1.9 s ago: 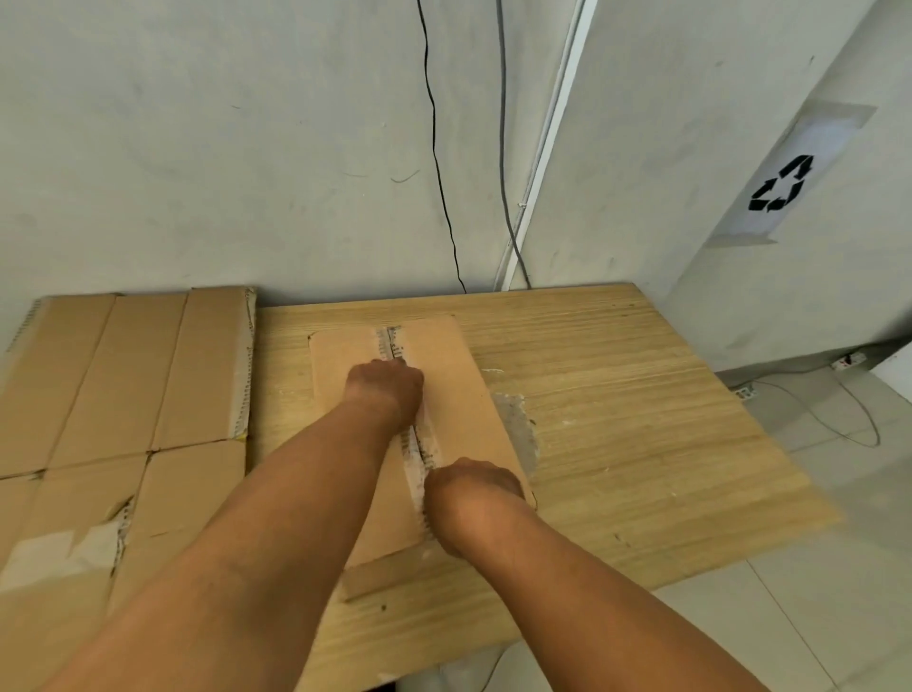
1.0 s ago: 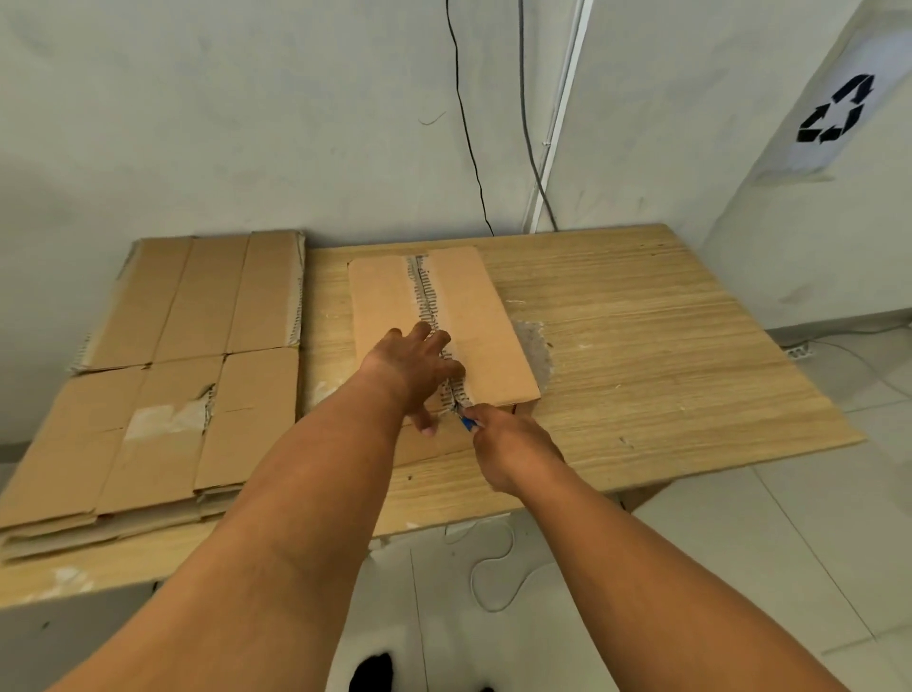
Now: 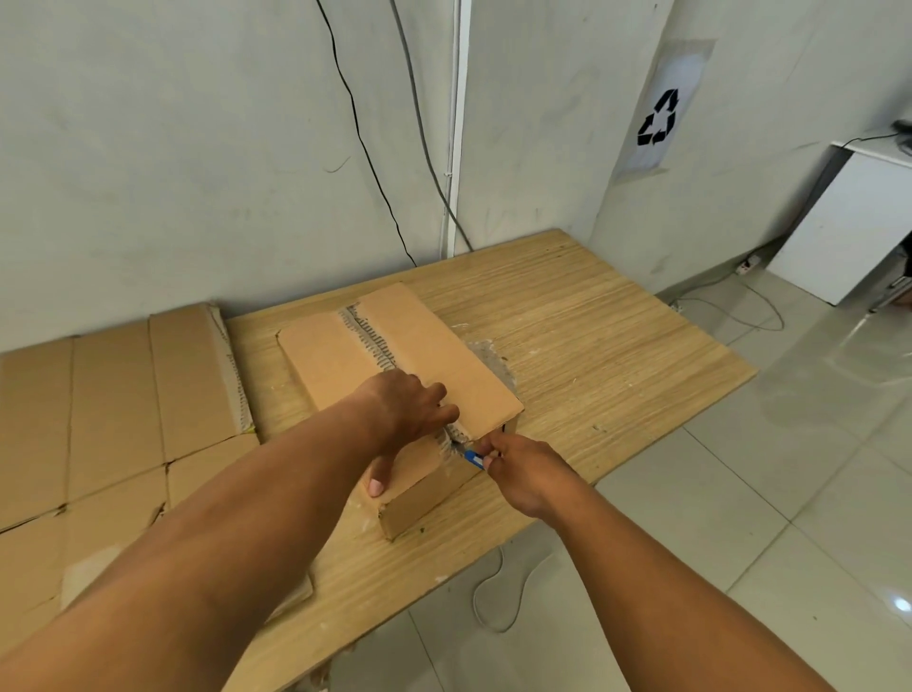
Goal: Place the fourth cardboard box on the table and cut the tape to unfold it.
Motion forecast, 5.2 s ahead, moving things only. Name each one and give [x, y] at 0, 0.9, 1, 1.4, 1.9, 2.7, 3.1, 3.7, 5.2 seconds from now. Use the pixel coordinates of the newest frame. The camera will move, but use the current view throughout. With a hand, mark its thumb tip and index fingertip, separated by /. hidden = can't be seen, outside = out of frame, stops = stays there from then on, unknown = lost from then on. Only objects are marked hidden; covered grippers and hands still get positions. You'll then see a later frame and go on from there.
cardboard box with green print inside: [399, 392] [398, 394] [399, 395] [399, 395] [402, 388] [402, 391] [424, 398] [446, 415] [477, 390]
blue utility knife: [473, 458] [466, 464] [448, 479] [522, 432] [497, 476] [515, 450] [584, 439] [540, 425] [570, 438]
left hand: [371, 493]/[448, 409] [367, 495]/[443, 411] [369, 492]/[443, 407] [380, 489]/[422, 384] [452, 388]/[400, 394] [448, 396]/[392, 395] [443, 414]/[410, 399] [417, 467]/[443, 373] [445, 461]/[509, 379]
right hand: [489, 452]/[473, 454] [481, 453]/[468, 453] [462, 473]/[451, 473] [542, 431]/[535, 452] [500, 480]/[503, 476] [523, 457]/[521, 451] [559, 452]/[577, 452] [521, 434]/[539, 432] [577, 421]/[580, 428]

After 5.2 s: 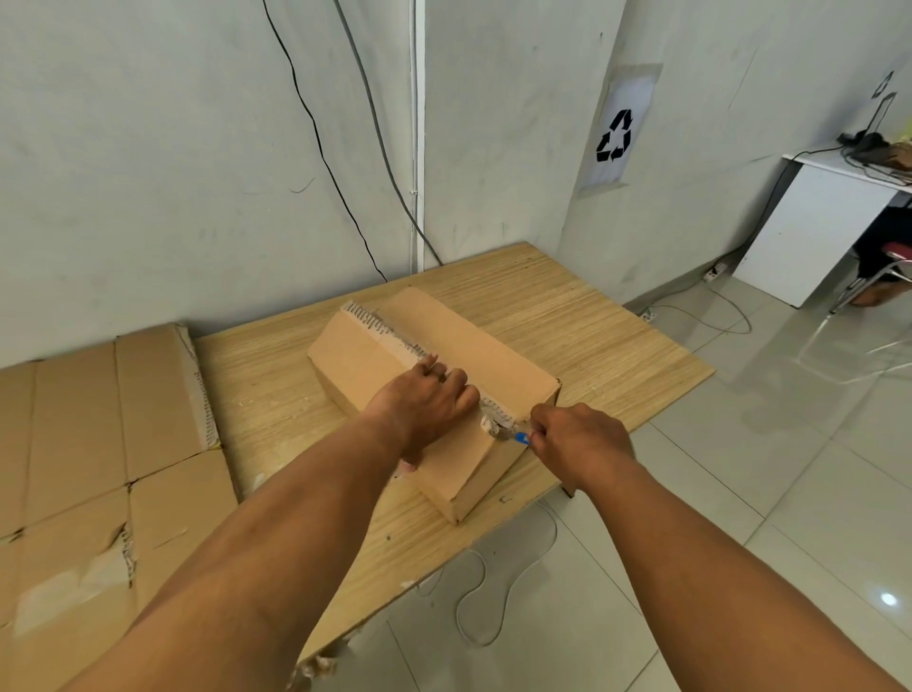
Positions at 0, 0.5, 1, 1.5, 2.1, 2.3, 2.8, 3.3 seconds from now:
cardboard box with green print inside: [436, 397] [426, 412] [431, 412] [423, 413] [361, 411] [366, 411] [386, 404] [373, 405]
blue utility knife: [520, 437] [559, 420] [522, 473] [586, 464] [478, 394] [459, 401] [499, 413] [499, 413]
left hand: [407, 467]/[467, 384] [487, 421]/[442, 409] [480, 399]/[462, 414] [466, 392]/[449, 394] [414, 417]/[371, 412] [407, 414]/[374, 413] [292, 393]/[279, 401] [364, 443]/[312, 400]
right hand: [530, 421]/[535, 429] [563, 425]/[567, 431] [527, 471]/[529, 468] [577, 456]/[594, 474] [486, 399]/[477, 389] [470, 384]/[464, 381] [442, 344]/[425, 323] [434, 373]/[423, 339]

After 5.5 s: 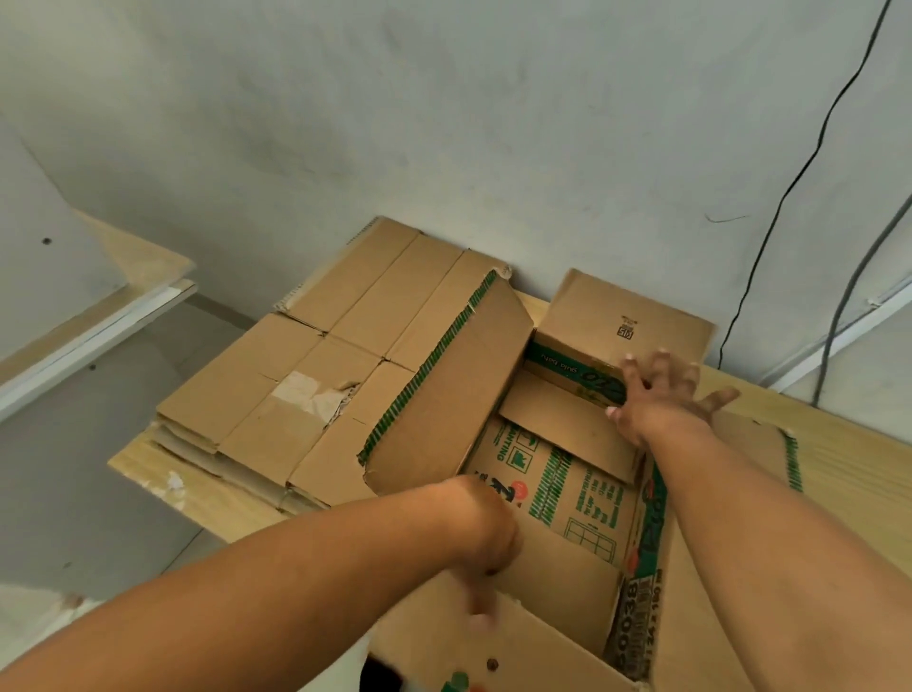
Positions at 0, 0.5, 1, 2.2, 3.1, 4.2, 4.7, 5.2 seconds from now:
cardboard box with green print inside: [570, 492] [564, 471] [586, 448] [598, 478] [591, 461] [571, 455] [562, 477] [567, 477]
left hand: [487, 594]/[471, 545] [544, 262]/[556, 347] [623, 380]/[620, 347] [589, 624]/[561, 588] [725, 468]/[606, 331] [541, 367]/[512, 335] [496, 412]/[482, 385] [527, 395]/[490, 383]
right hand: [609, 408]/[632, 355] [568, 264]/[485, 325] [713, 317]/[666, 358] [667, 354]/[676, 283] [823, 334]/[792, 372] [646, 443]/[651, 425] [616, 457]/[633, 442] [649, 435]/[719, 434]

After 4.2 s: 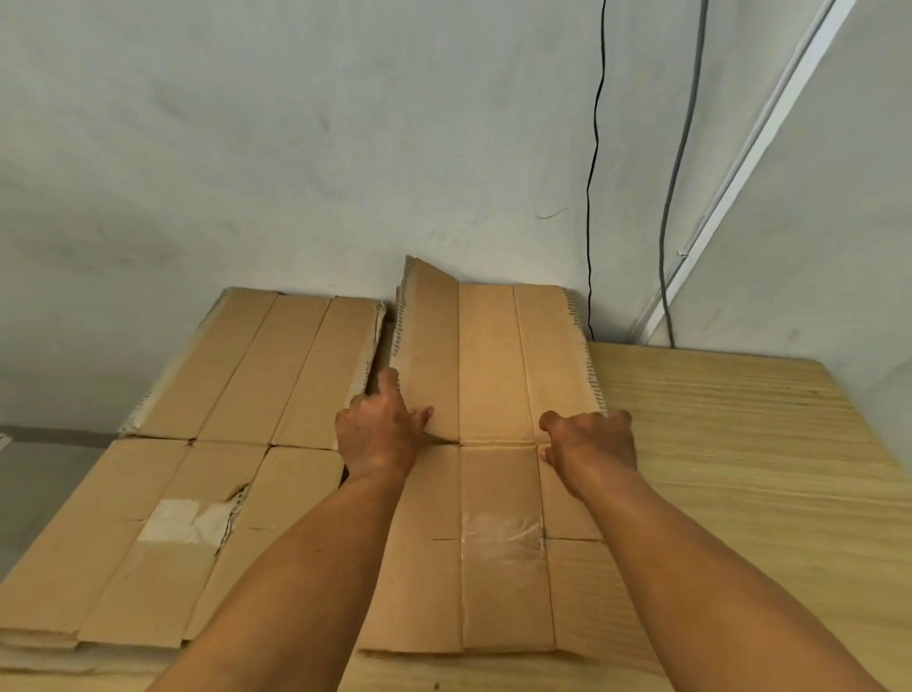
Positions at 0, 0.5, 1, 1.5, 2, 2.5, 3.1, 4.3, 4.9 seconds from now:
cardboard box with green print inside: [496, 464] [496, 485] [500, 484] [496, 458] [366, 416] [307, 454] [313, 475] [265, 426] [265, 426]
blue utility knife: [643, 580] [643, 580] [643, 580] [643, 580] [643, 580] [643, 580] [643, 580] [584, 549] [724, 646]
left hand: [429, 403]/[392, 380] [406, 457]/[385, 433] [430, 429]/[391, 430] [409, 407]/[392, 401] [227, 346]/[155, 336] [143, 372]/[121, 376] [166, 401]/[134, 410] [427, 491]/[421, 452] [715, 580]/[698, 556]
right hand: [546, 441]/[546, 422] [529, 459]/[539, 438] [550, 428]/[606, 404] [590, 405]/[610, 392] [446, 362]/[472, 356] [340, 390]/[366, 380] [337, 413]/[368, 401] [598, 571]/[605, 566] [820, 608]/[821, 601]

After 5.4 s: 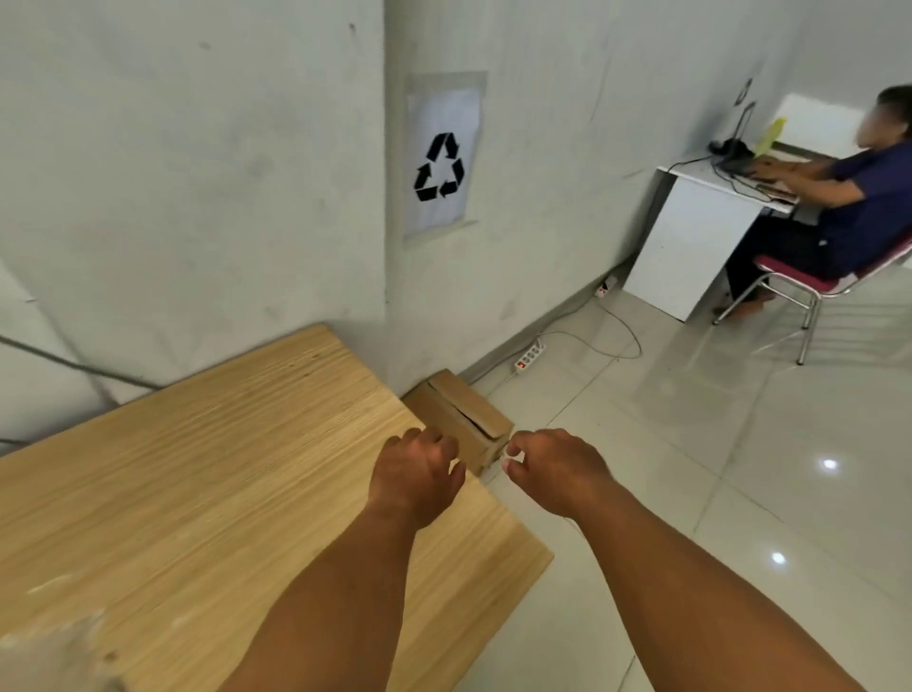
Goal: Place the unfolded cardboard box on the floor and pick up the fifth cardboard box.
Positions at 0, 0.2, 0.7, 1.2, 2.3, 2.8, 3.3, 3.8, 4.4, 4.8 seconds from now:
plain taped cardboard box: [459, 418] [459, 418] [459, 418] [459, 418] [460, 417] [484, 370] [506, 294] [499, 293] [443, 606] outside
left hand: [465, 457]/[451, 451] [531, 414]/[514, 405] [566, 355]/[549, 348] [513, 307]/[498, 307] [457, 428]/[425, 425] [477, 380]/[439, 377] [495, 300]/[447, 293] [492, 282]/[446, 308] [455, 631]/outside outside
right hand: [504, 457]/[508, 451] [552, 425]/[550, 417] [588, 357]/[580, 354] [529, 304]/[522, 305] [472, 413]/[466, 392] [495, 366]/[488, 343] [513, 286]/[497, 262] [505, 273]/[468, 252] [458, 558]/[364, 497] outside

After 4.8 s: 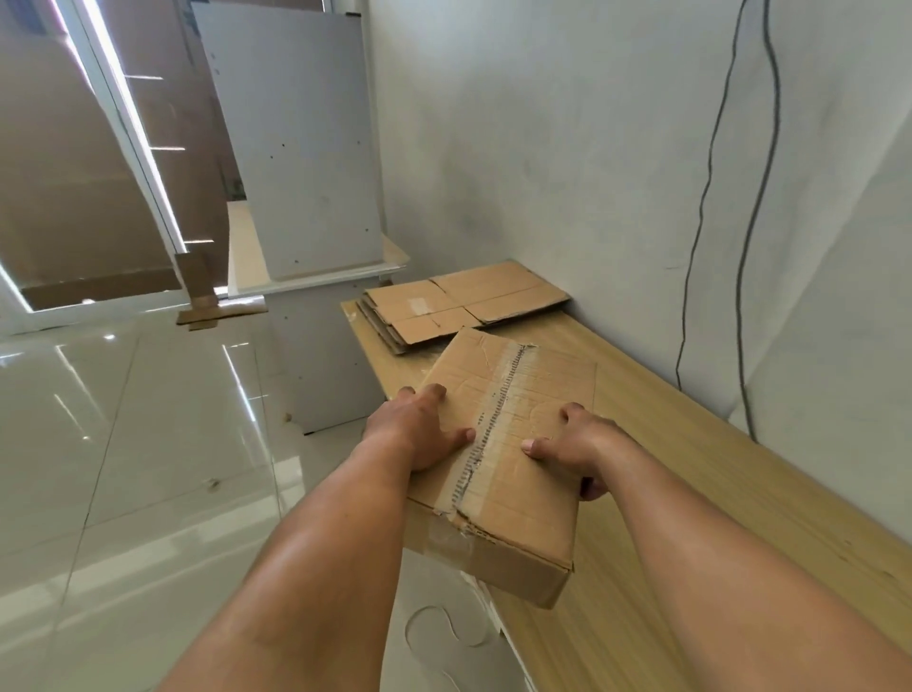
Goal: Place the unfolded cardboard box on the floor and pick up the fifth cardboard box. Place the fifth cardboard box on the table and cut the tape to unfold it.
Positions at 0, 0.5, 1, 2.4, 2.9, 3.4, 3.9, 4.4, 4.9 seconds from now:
plain taped cardboard box: [499, 457] [482, 362] [519, 361] [513, 309] [503, 307] [486, 318] [509, 354] [507, 361] [503, 360]
left hand: [476, 429]/[442, 387] [462, 348]/[448, 319] [504, 345]/[505, 324] [551, 266]/[558, 322] [516, 274]/[530, 313] [507, 282]/[508, 290] [517, 324]/[518, 326] [505, 335]/[528, 329] [491, 366]/[519, 336]
right hand: [520, 443]/[559, 414] [495, 355]/[533, 343] [534, 359]/[573, 358] [551, 282]/[554, 296] [530, 285]/[560, 292] [496, 297]/[520, 305] [520, 350]/[559, 362] [517, 380]/[551, 367] [514, 367]/[548, 367]

